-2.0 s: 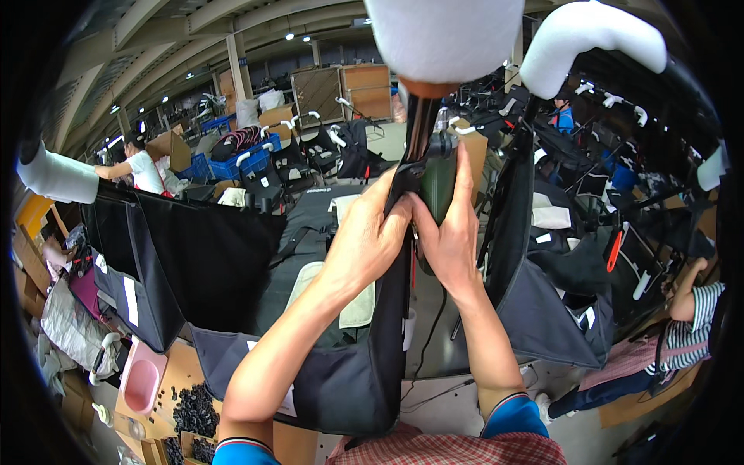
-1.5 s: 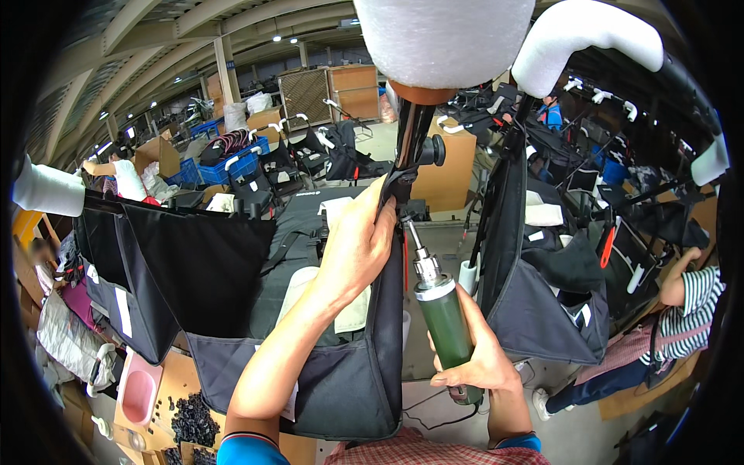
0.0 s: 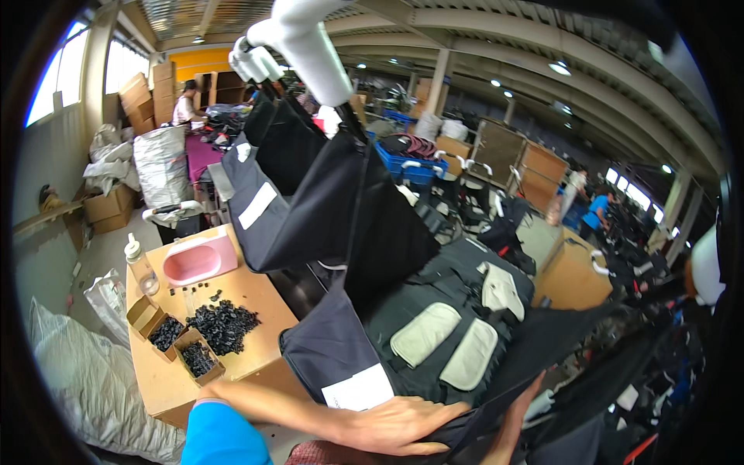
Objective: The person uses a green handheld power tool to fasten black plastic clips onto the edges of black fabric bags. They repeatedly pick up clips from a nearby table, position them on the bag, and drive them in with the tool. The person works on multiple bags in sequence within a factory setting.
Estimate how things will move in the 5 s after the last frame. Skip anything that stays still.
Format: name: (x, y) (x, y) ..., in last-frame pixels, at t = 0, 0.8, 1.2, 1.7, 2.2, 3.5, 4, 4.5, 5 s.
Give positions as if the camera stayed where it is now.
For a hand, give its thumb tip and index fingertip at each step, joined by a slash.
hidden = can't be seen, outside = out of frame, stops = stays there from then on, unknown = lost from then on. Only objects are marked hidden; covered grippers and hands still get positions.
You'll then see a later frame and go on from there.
green electric screwdriver: (518, 347) (374, 229) (401, 427) hidden hidden (265, 401) (270, 406) (272, 401) (258, 396)
black fabric stroller with foam-wrapped handles: (424, 320) (304, 211) (262, 218) stops
black fabric stroller with foam-wrapped handles: (593, 407) (593, 407) (593, 407) (549, 405) (399, 308) (355, 318) stops
left hand: (447, 438)/(466, 399) (267, 212)/(270, 208) (406, 289)/(412, 285) (552, 326)/(549, 316) (410, 249)/(417, 240) (243, 324)/(246, 331) (246, 330)/(246, 335) (226, 308)/(228, 312) (222, 306)/(219, 307)
right hand: (523, 370)/(539, 359) (362, 234)/(385, 233) (421, 409)/(405, 406) outside (372, 460)/(369, 459) (258, 426)/(268, 393) (253, 433)/(277, 393) (249, 422)/(283, 396) (237, 414)/(268, 389)

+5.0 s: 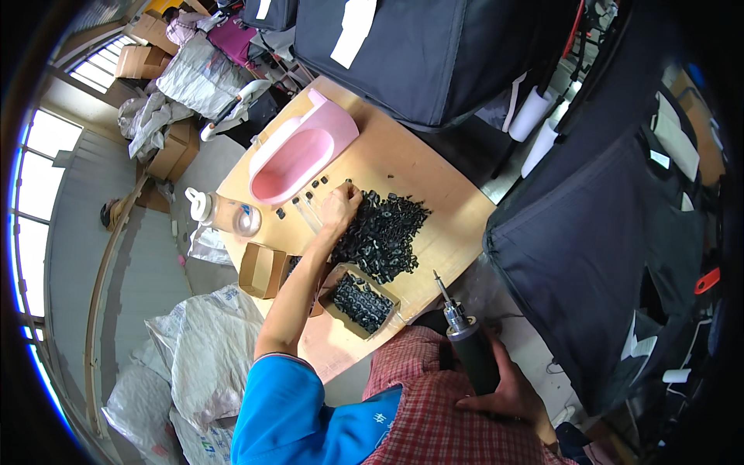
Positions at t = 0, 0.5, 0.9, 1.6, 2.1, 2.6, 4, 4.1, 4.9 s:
green electric screwdriver: (475, 358) (480, 367) (499, 386) (525, 395) (586, 422) (621, 418) (652, 393) (653, 392) (664, 385)
black fabric stroller with foam-wrapped handles: (610, 250) (610, 250) (610, 250) (610, 250) (644, 228) (604, 184) (621, 181) (619, 182) (612, 170)
small black plastic clip: (349, 189) (433, 260) (480, 291) (552, 341) (642, 370) (674, 369) (707, 330) (707, 330) hidden
left hand: (357, 193)/(354, 195) (419, 255)/(431, 253) (467, 286)/(476, 280) (557, 338)/(552, 326) (658, 295)/(688, 269) (618, 252)/(617, 255) (676, 245)/(672, 237) (681, 224)/(674, 223) (666, 102)/(657, 101)
right hand: (460, 407)/(479, 331) (462, 424)/(486, 328) (472, 442)/(514, 346) (483, 441)/(550, 364) (538, 450)/(600, 397) (592, 441)/(637, 395) (625, 431)/(667, 364) (625, 429)/(668, 364) (637, 412)/(679, 364)

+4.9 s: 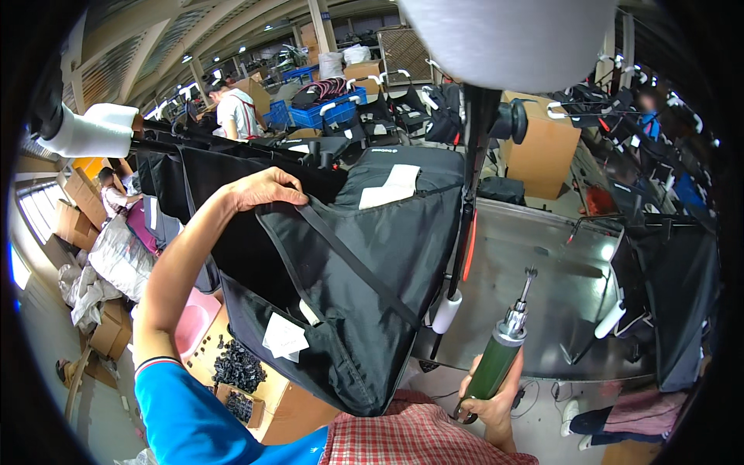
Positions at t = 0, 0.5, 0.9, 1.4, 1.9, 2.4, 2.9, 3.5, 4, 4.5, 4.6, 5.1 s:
green electric screwdriver: (493, 365) (514, 352) (547, 325) (519, 215) (517, 236) (560, 343) (511, 339) (481, 341) (455, 360) (469, 335) (478, 336) (527, 355)
black fabric stroller with foam-wrapped handles: (337, 262) (359, 255) (362, 254) (350, 253) (346, 261) (348, 246) (347, 257) (349, 247) (345, 242) (341, 249) (339, 251) (338, 288)
small black plastic clip: (531, 272) (559, 251) (609, 202) (609, 184) (608, 164) (605, 140) (518, 184) (480, 168) (476, 152) (461, 151) (459, 160) hidden
left hand: (308, 204)/(306, 208) (422, 129)/(416, 116) (579, 176)/(548, 176) (497, 60)/(513, 92) (491, 163)/(474, 120) (505, 173)/(514, 121) (464, 163)/(486, 129) (463, 170)/(479, 123) (461, 162)/(478, 121) (437, 154)/(459, 119) (437, 160)/(458, 126) outside
right hand: (457, 404)/(517, 335) (471, 390)/(539, 320) (495, 358)/(571, 288) (543, 250)/(523, 158) (489, 304)/(547, 174) (521, 382)/(589, 295) (462, 399)/(541, 287) (437, 412)/(497, 285) (427, 415)/(464, 309) (425, 381)/(489, 279) (439, 388)/(500, 278) (527, 393)/(528, 318)

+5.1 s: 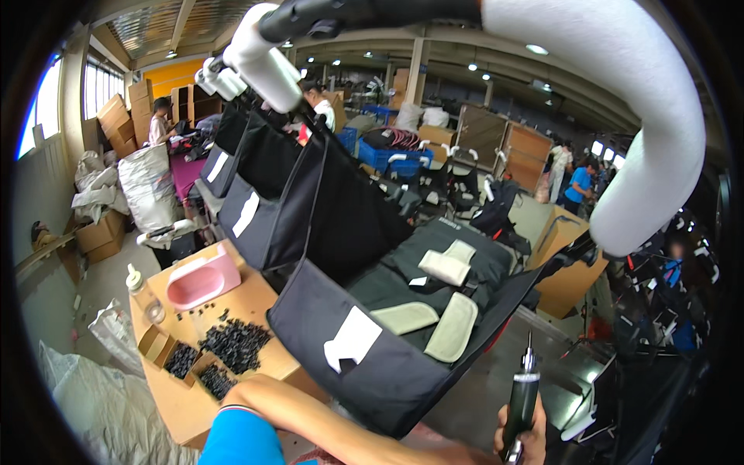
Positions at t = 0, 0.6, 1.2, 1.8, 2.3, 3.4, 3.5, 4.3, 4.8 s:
green electric screwdriver: (521, 407) outside outside outside outside outside outside (434, 462) outside
small black plastic clip: hidden hidden hidden hidden hidden (377, 390) (420, 394) (448, 382) (551, 411)
right hand: (519, 433)/(525, 382) outside/(499, 435) outside outside outside outside/(439, 461) outside/(435, 460) outside/(444, 437) outside/(502, 455)

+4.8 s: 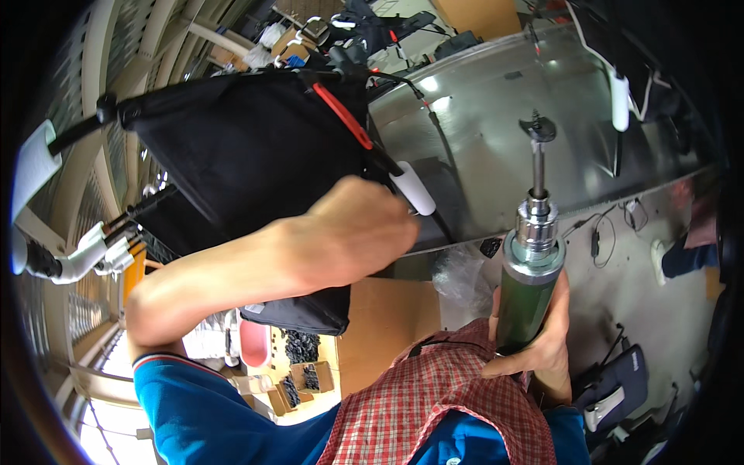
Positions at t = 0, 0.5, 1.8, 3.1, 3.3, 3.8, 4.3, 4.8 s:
green electric screwdriver: (524, 300) (571, 267) (221, 51) (225, 42) (227, 44) (240, 38) (232, 41) (245, 47)
black fabric stroller with foam-wrapped handles: (273, 186) (273, 186) (224, 225) (221, 216) (224, 218) (224, 218) (212, 209) (217, 211)
small black plastic clip: (537, 128) (582, 60) hidden hidden hidden hidden hidden hidden
left hand: (374, 234)/(374, 231) (396, 185)/(407, 178) (209, 123)/(205, 117) (209, 99)/(198, 83) (219, 92)/(210, 93) (219, 97)/(217, 100) (187, 156)/(152, 140) (215, 88)/(218, 63)
right hand: (479, 378)/(531, 243) (523, 364)/(577, 209) (222, 86)/(211, 4) (228, 66)/outside (229, 65)/outside (219, 75)/outside (229, 78)/outside (237, 102)/(254, 4)

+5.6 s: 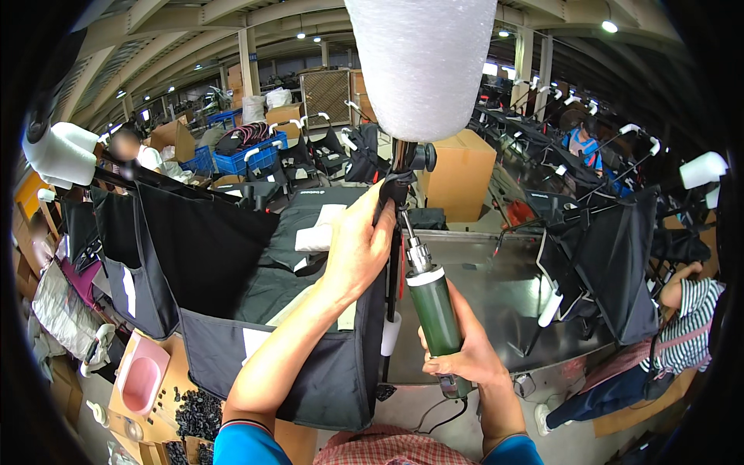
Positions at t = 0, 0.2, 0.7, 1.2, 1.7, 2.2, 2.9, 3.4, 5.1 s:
green electric screwdriver: (437, 320) (430, 320) (415, 324) (405, 320) (404, 320) (405, 316) (446, 388) (434, 356) (444, 407)
black fabric stroller with foam-wrapped handles: (285, 291) (285, 288) (286, 293) (287, 295) (292, 295) (292, 296) (290, 295) (293, 297) (194, 197)
left hand: (387, 202)/(398, 182) (385, 200)/(395, 180) (385, 201)/(396, 182) (383, 198)/(394, 184) (387, 197)/(396, 184) (386, 195)/(398, 182) (384, 282)/(366, 223) (350, 359)/(343, 332) (366, 291)/(370, 283)
right hand: (418, 370)/(440, 276) (409, 369)/(432, 279) (398, 348)/(405, 295) (386, 348)/(402, 289) (381, 341)/(412, 281) (385, 343)/(401, 280) (453, 383)/(433, 379) (424, 351)/(431, 345) (448, 395)/(439, 397)

